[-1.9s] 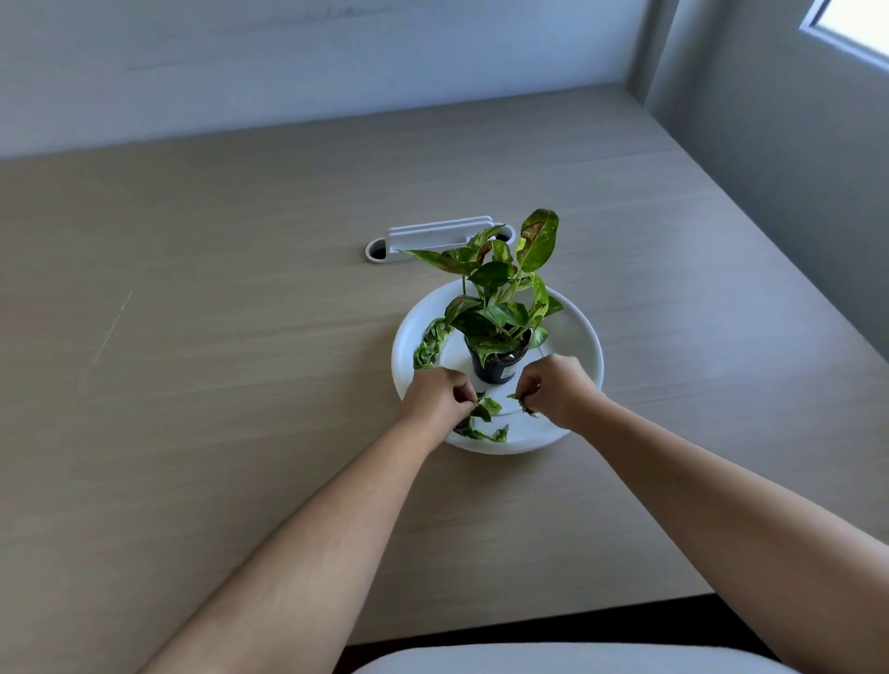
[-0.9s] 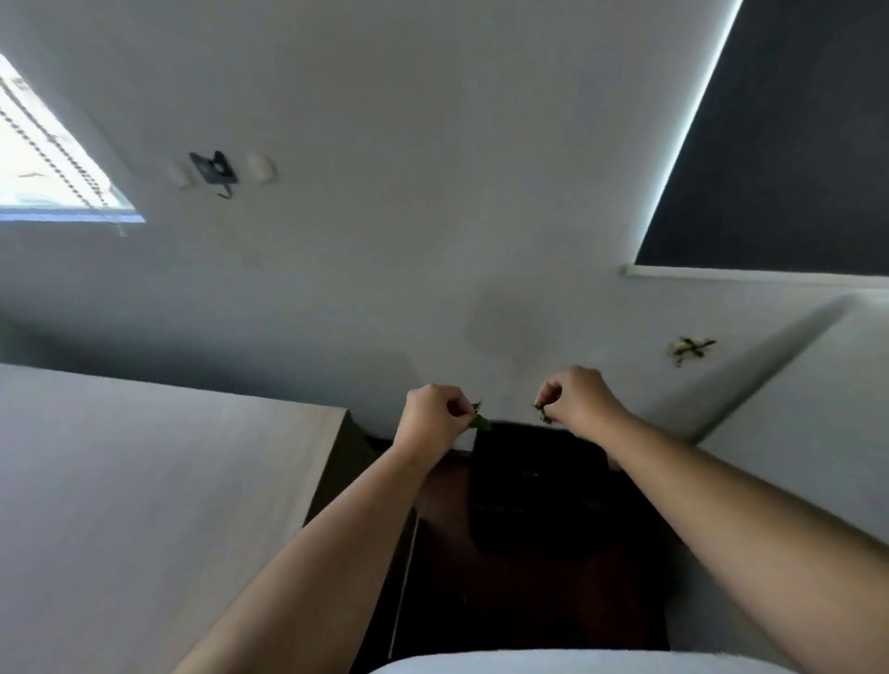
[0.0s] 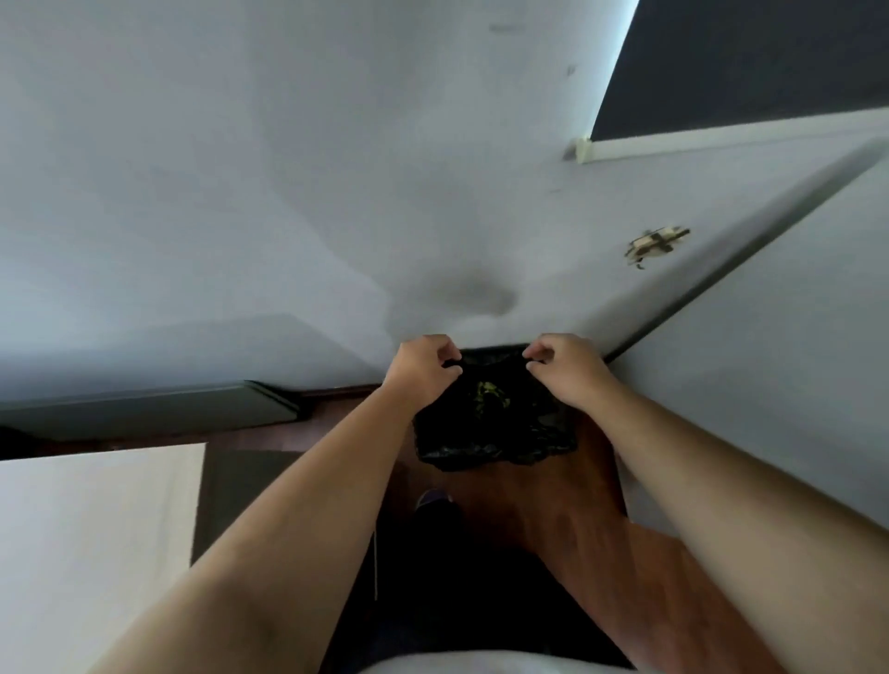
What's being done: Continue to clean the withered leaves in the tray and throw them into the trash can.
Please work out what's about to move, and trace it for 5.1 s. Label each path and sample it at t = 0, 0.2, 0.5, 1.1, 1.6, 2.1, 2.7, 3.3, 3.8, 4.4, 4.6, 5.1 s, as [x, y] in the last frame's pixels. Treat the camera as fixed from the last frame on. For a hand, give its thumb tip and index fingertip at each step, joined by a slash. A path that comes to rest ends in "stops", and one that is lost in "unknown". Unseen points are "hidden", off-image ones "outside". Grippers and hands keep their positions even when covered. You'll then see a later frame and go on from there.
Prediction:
bunch of dark green leaf scraps: outside outside outside outside outside outside outside outside outside outside outside [468, 414]
bunch of light green leaf scraps: outside outside outside outside outside outside outside outside outside outside [248, 546] [561, 405]
left hand: [457, 367]/[456, 360] [401, 374]/[400, 361] outside/[4, 667] outside outside outside outside outside outside outside outside [452, 423]/[456, 417]
right hand: [527, 366]/[522, 361] [478, 340]/[470, 336] [136, 545]/[129, 558] outside outside outside outside outside outside outside [262, 565]/[246, 569] [576, 408]/[562, 410]

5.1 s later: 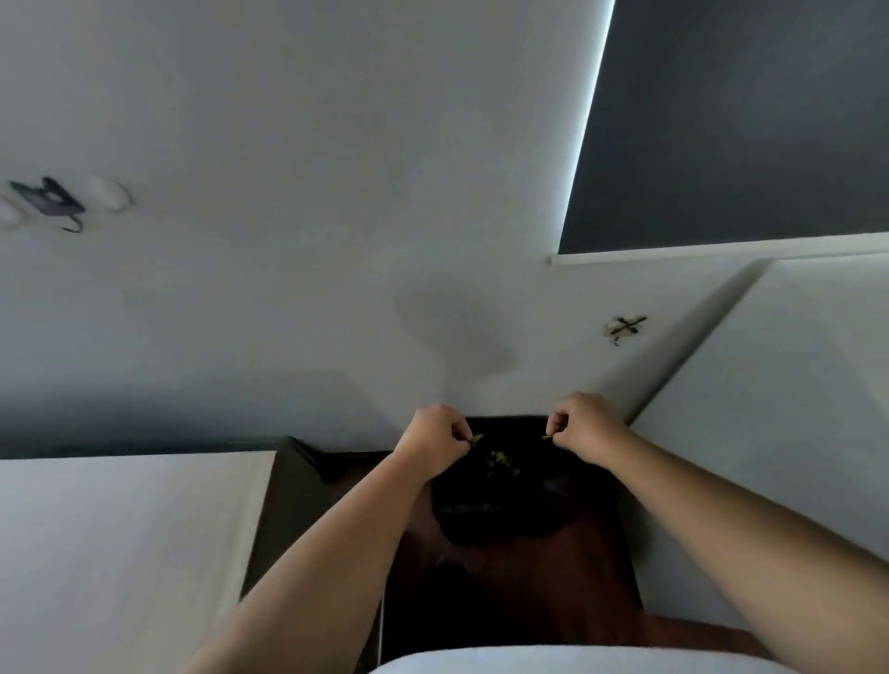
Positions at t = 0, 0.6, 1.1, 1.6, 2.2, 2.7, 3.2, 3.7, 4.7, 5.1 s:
left hand: [462, 444]/[466, 441] [474, 416]/[479, 413] [302, 483]/[308, 469] outside outside outside outside outside outside outside
right hand: [558, 439]/[547, 439] [535, 422]/[532, 408] [366, 434]/[361, 433] outside outside outside outside outside outside outside

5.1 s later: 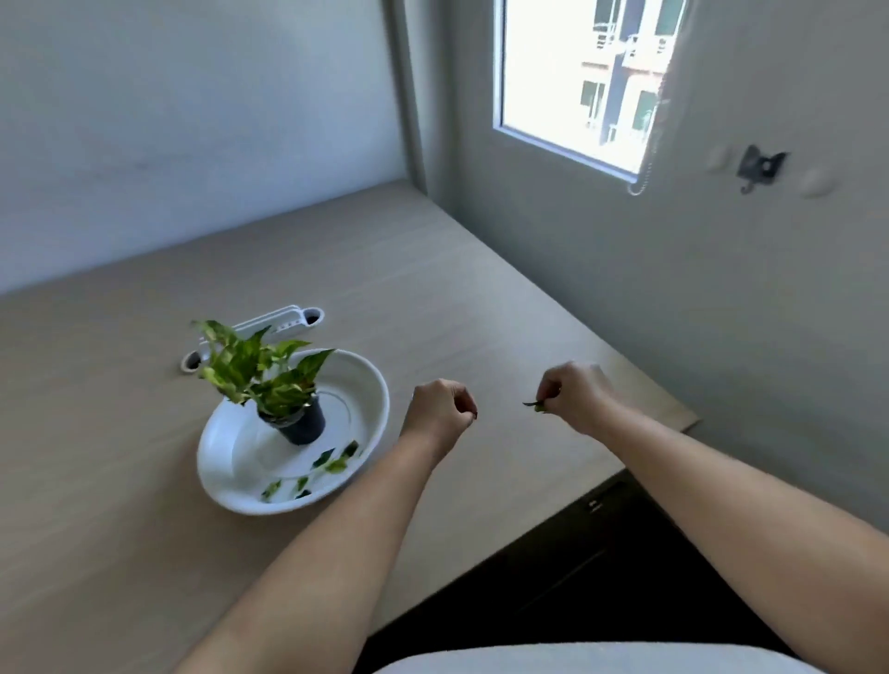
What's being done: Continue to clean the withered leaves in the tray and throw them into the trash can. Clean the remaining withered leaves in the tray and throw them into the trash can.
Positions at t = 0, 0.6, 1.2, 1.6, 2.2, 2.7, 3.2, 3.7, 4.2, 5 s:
bunch of withered leaf pieces: [472, 414] outside outside hidden hidden hidden hidden hidden hidden hidden
bunch of withered leaf pieces: [535, 404] outside outside hidden hidden hidden hidden hidden hidden hidden
small bunch of leaf bits: [285, 488] [285, 488] [285, 488] [285, 488] [285, 488] [285, 488] [287, 482] [256, 461] [247, 467] [354, 446]
small bunch of leaf bits: [335, 459] [335, 459] [335, 459] [335, 459] [335, 459] [335, 459] [340, 465] [349, 463] [343, 460] [426, 419]
left hand: [466, 417]/[477, 417] outside outside outside [439, 430]/[441, 432] [298, 490]/[293, 463] [293, 484]/[303, 482] [258, 465]/[271, 461] [248, 472]/[262, 468] [351, 448]/[362, 444]
right hand: [550, 405]/[541, 406] outside outside outside [506, 414]/[496, 419] [338, 456]/[318, 449] [347, 455]/[335, 461] [354, 431]/[341, 453] [350, 458]/[339, 462] [427, 415]/[419, 415]

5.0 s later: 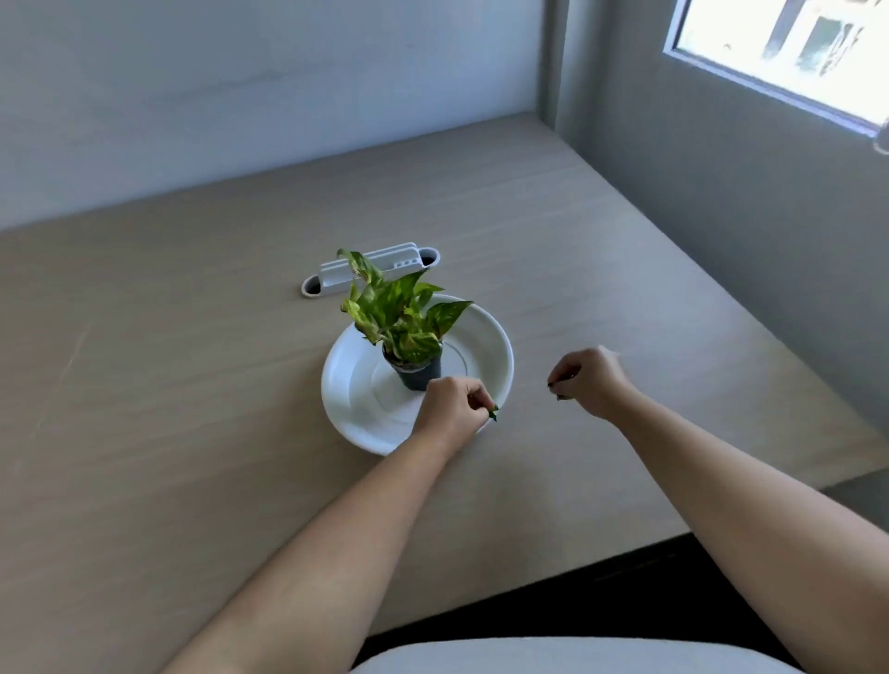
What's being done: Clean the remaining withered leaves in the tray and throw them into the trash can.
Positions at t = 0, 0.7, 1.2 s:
small bunch of leaf bits: [492, 413] outside outside
small bunch of leaf bits: [560, 395] outside outside
left hand: [479, 410]/[491, 409] outside outside
right hand: [562, 391]/[555, 390] outside outside

